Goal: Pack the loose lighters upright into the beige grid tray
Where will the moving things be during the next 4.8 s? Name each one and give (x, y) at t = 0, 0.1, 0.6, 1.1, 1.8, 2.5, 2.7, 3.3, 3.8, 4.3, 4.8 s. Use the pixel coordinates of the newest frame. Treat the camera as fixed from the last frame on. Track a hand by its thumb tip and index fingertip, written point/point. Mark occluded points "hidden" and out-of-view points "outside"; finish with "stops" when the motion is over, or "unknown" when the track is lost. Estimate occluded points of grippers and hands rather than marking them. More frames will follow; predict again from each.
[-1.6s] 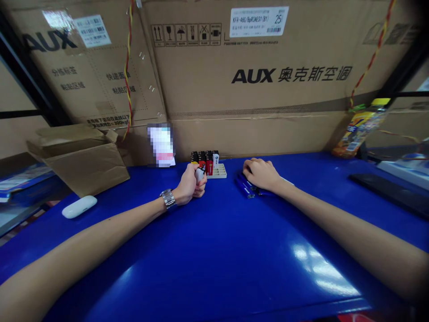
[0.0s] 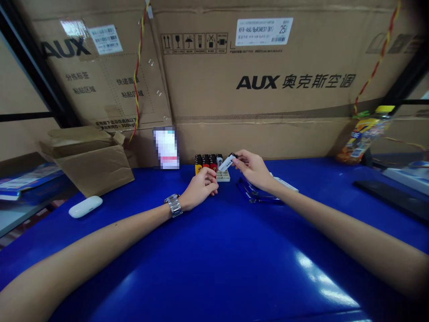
white lighter: hidden (269, 174) hidden hidden (237, 170) (208, 178) (204, 179) (205, 181) (204, 181) (205, 181) (211, 182)
white lighter: (287, 185) (287, 185) (287, 185) (287, 185) (287, 185) (287, 185) (287, 185) (291, 187) (266, 167) (233, 199) (233, 202)
left hand: (218, 186)/(218, 177) (218, 187)/(218, 181) (218, 187)/(220, 184) (218, 187)/(220, 184) (222, 181)/(221, 181) (212, 163)/(216, 181) (205, 166)/(206, 186) (204, 172)/(210, 180) (206, 172)/(206, 179) (207, 173)/(209, 180) (213, 166)/(219, 183)
right hand: (233, 159)/(230, 159) (231, 158)/(228, 158) (224, 161)/(226, 165) unknown

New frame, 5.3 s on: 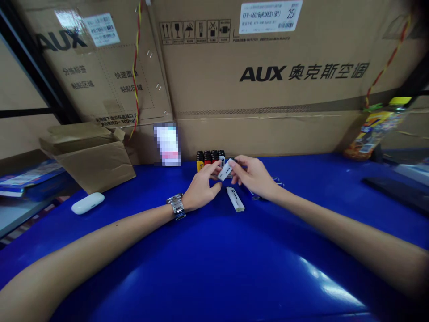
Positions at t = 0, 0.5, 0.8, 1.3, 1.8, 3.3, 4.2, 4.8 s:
white lighter: (235, 199) (235, 199) (235, 199) (236, 202) (222, 175) (211, 177) (212, 178) (216, 181)
left hand: (221, 184)/(226, 165) (216, 183)/(221, 176) (214, 183)/(221, 177) (215, 180)/(220, 177) (226, 175)/(226, 181) (222, 179)/(210, 187) (224, 180)/(211, 187) (225, 187)/(219, 187)
right hand: (229, 163)/(231, 171) (225, 159)/(226, 165) (223, 161)/(234, 170) (227, 193)/(236, 197) (223, 174)/(220, 180) (227, 177)/(230, 193) (227, 179)/(229, 193) (220, 178)/(221, 178)

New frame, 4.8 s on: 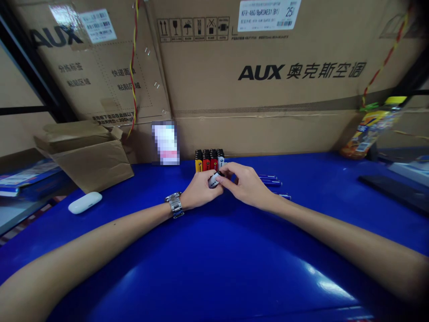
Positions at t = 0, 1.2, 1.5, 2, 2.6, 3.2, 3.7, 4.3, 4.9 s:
white lighter: (214, 180) (221, 165) stops
blue lighter: (249, 190) (249, 190) (243, 182) (231, 176) (214, 172) (210, 178) (210, 177) (212, 178) (218, 180)
left hand: (223, 186)/(217, 186) (220, 186)/(218, 176) (220, 186)/(219, 177) (224, 174)/(220, 182) (219, 168)/(219, 174) (222, 177)/(210, 188) (222, 175)/(210, 188) (222, 180)/(207, 185) (223, 185)/(216, 187)
right hand: (219, 177)/(220, 177) (234, 169)/(238, 170) (239, 184)/(248, 184) (229, 179)/(236, 182) (229, 180)/(227, 182) (230, 190)/(228, 193) (230, 191)/(229, 194) (230, 190)/(230, 193) (224, 183)/(221, 178)

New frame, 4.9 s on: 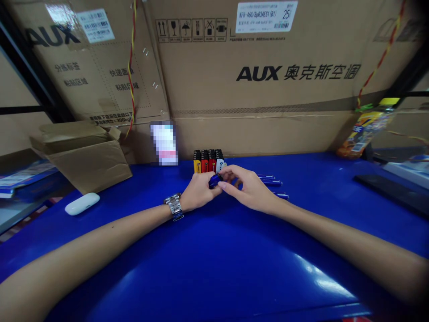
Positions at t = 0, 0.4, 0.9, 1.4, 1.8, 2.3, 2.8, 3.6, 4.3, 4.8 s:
blue lighter: (216, 180) (232, 158) (227, 156) stops
blue lighter: hidden (249, 181) (249, 181) (249, 181) (244, 178) (230, 177) (212, 175) (211, 181) stops
left hand: (221, 185)/(214, 187) (223, 186)/(220, 173) (222, 187)/(222, 176) (222, 188)/(223, 177) (222, 187)/(223, 181) (228, 180)/(220, 191) (218, 175)/(214, 176) (220, 183)/(208, 189) stops
right hand: (222, 183)/(219, 178) (240, 156)/(242, 156) (230, 153)/(229, 153) (226, 154)/(228, 157) (241, 179)/(249, 179) (229, 180)/(232, 179) (221, 188)/(224, 188) (225, 194)/(228, 196) stops

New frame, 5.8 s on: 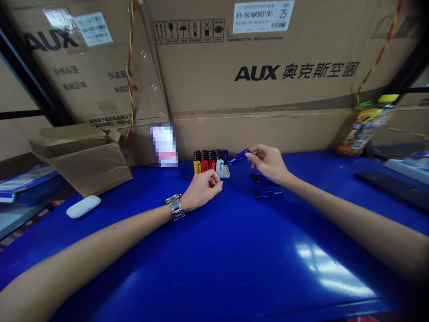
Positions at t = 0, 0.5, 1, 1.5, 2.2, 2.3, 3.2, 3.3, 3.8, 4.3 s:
blue lighter: (239, 157) (227, 158) stops
blue lighter: (259, 177) (259, 177) (259, 177) (254, 173) (218, 172) (217, 172) (213, 181) stops
left hand: (223, 184)/(220, 184) (227, 184)/(215, 190) (226, 183)/(218, 191) (225, 183)/(219, 191) (223, 180)/(220, 179) (221, 179)/(220, 177) (222, 183)/(211, 190) stops
right hand: (245, 154)/(249, 155) (226, 154)/(228, 156) (239, 166)/(242, 169) (251, 175)/(250, 174) (224, 173)/(225, 173) (226, 173)/(225, 175) (227, 187)/(223, 190) stops

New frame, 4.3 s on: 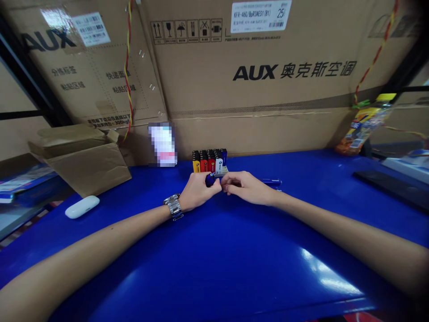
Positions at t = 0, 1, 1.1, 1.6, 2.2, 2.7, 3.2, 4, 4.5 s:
blue lighter: (210, 180) (217, 180) (219, 175) (230, 158) (225, 160) stops
blue lighter: (267, 192) (267, 192) (267, 192) (267, 192) (267, 192) (262, 193) (266, 195) (212, 173) (202, 176)
left hand: (218, 181)/(209, 188) (222, 190)/(222, 178) (223, 188)/(222, 175) (221, 187)/(222, 179) (222, 187)/(222, 180) (221, 186)/(222, 182) (221, 186)/(223, 183) (220, 174)/(218, 180) (217, 169)/(208, 185)
right hand: (227, 188)/(223, 190) (222, 178)/(224, 180) (227, 170)/(229, 172) (236, 155)/(237, 156) (225, 157)/(228, 162) (264, 195)/(254, 190) (279, 198)/(266, 202) (221, 185)/(220, 179) (225, 187)/(221, 185)

